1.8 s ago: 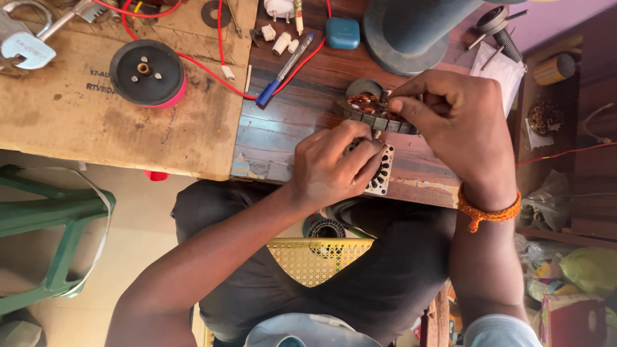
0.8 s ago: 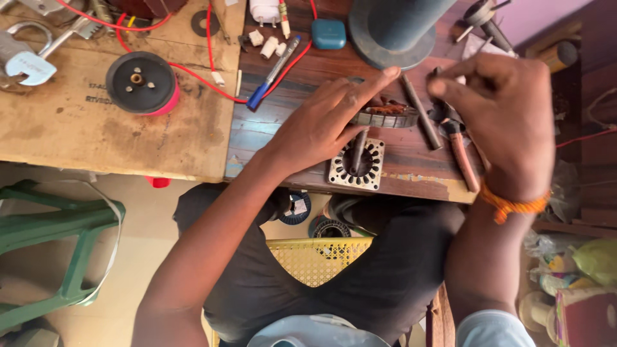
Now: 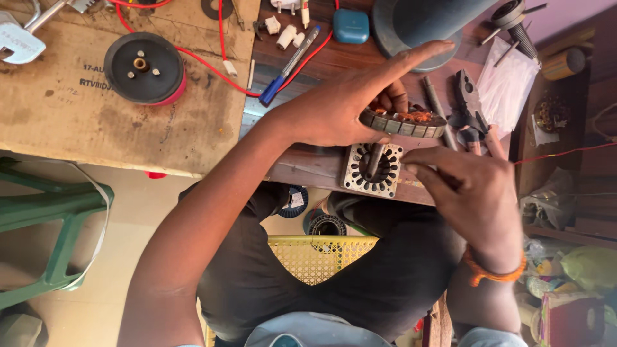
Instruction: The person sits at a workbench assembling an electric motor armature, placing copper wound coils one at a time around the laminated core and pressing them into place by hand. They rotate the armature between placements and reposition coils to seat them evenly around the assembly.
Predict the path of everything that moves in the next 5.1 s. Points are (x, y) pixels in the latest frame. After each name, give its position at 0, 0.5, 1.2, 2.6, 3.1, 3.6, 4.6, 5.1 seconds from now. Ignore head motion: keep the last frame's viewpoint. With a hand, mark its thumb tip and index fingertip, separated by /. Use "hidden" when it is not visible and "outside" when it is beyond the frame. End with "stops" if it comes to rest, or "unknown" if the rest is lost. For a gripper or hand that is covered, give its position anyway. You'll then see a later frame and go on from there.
left hand: (394, 148)/(435, 49) (395, 144)/(424, 99) (388, 145)/(395, 120) (359, 129)/(390, 109) (361, 126)/(397, 108) (359, 130)/(394, 108) (353, 149)/(405, 122) (335, 138)/(390, 141)
right hand: (415, 169)/(412, 161) (403, 164)/(395, 146) (397, 177)/(391, 156) (384, 178)/(382, 156) (386, 178)/(383, 153) (387, 177)/(385, 155) (394, 180)/(389, 156) (394, 180)/(387, 160)

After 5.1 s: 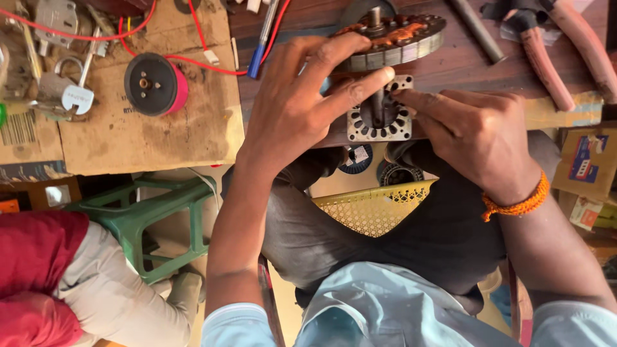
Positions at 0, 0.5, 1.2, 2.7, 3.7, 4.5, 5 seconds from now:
round laminated motor armature with copper coils and shaft: (382, 44) (381, 37) (385, 36) (389, 41) (391, 36) (383, 36) (392, 32)
left hand: (331, 87)/(386, 70) (368, 80)/(391, 65) (385, 99)/(386, 89) (393, 56)/outside (387, 84)/(418, 70) (390, 77)/(384, 72) (386, 66)/(385, 66)
right hand: (419, 111)/(401, 91) (413, 113)/(402, 93) (452, 84)/(459, 79) outside (423, 116)/(421, 109) (385, 9)/outside outside

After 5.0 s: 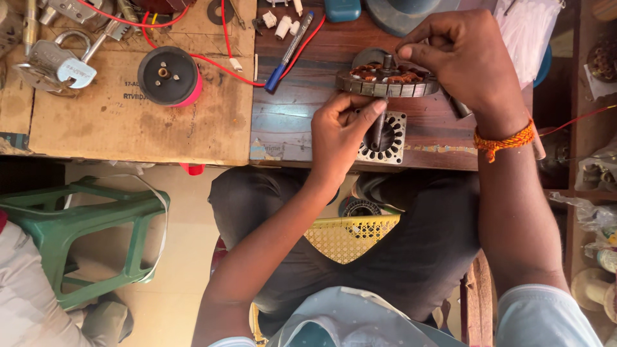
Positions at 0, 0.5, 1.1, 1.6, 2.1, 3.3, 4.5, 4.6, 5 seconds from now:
left hand: (381, 106)/(377, 106) (397, 117)/(405, 99) (383, 105)/(390, 29) (378, 104)/(382, 41) (380, 117)/(368, 104) (377, 120)/(399, 104) (388, 103)/(389, 103) (389, 102)/(387, 105) (390, 111)/(419, 85)
right hand: (405, 51)/(404, 49) (444, 32)/(448, 31) (442, 104)/(447, 95) (402, 135)/(400, 127) (414, 132)/(410, 124) (410, 143)/(406, 130) (401, 51)/(400, 46) (402, 49)/(403, 43) (434, 36)/(442, 33)

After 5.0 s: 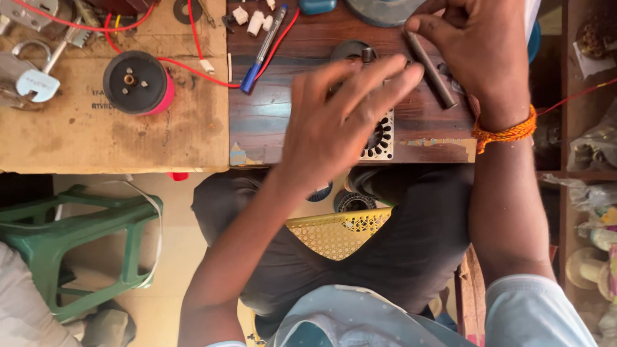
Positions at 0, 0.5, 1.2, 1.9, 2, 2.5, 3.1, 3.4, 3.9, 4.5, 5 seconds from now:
left hand: (371, 107)/(397, 80) (377, 104)/(357, 34) (364, 96)/(405, 85) (372, 101)/(362, 107) (367, 99)/(356, 106) (369, 98)/(355, 109) (373, 83)/(400, 46) (374, 96)/(378, 15) (390, 96)/(384, 2) (378, 110)/(408, 97) (374, 115)/(378, 110)
right hand: (414, 24)/(422, 20) (423, 90)/(428, 77) (386, 126)/(388, 119) (405, 92)/(412, 90) (388, 72)/(399, 66) (383, 38)/(384, 33) (431, 27)/(439, 22) (419, 85)/(422, 73) (406, 108)/(407, 100) (391, 127)/(389, 119) (421, 132)/(423, 124)

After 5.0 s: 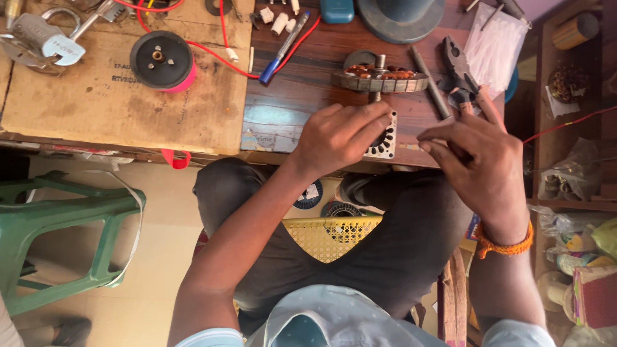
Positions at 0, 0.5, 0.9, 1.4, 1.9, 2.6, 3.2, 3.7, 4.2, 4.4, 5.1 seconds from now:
left hand: (378, 120)/(382, 116) (375, 114)/(366, 112) (380, 120)/(373, 118) (377, 109)/(371, 106) (390, 106)/(398, 39) (376, 110)/(409, 97) (383, 109)/(375, 108) (378, 105)/(366, 107) (381, 96)/(416, 74) (386, 97)/(403, 39) (377, 102)/(415, 86)
right hand: (420, 138)/(422, 130) (386, 68)/(390, 63) (395, 68)/(396, 62) (405, 42)/(412, 35) (453, 70)/(459, 65) (391, 133)/(393, 126) (428, 119)/(436, 117) (400, 53)/(407, 50) (433, 37)/(438, 39) (444, 59)/(449, 52) (389, 134)/(392, 129)

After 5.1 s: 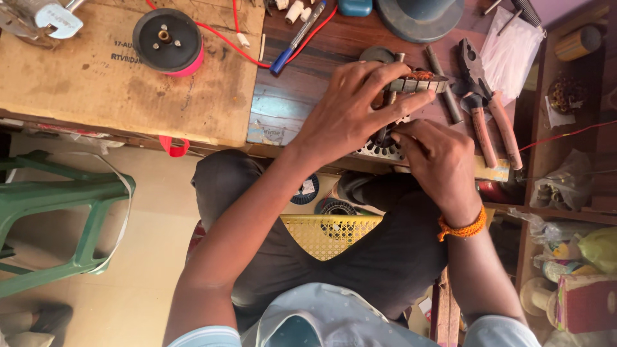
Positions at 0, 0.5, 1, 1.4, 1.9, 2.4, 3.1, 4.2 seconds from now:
left hand: (389, 102)/(432, 89) (391, 118)/(390, 113) (383, 110)/(372, 114) (393, 114)/(390, 110) (394, 98)/(414, 39) (396, 104)/(435, 57) (400, 120)/(410, 105) (387, 103)/(381, 103)
right hand: (398, 135)/(401, 131) (428, 152)/(429, 139) (408, 63)/(411, 57) (423, 37)/(429, 31) (458, 77)/(466, 72) (409, 120)/(414, 112) (413, 144)/(416, 139) (420, 48)/(423, 44)

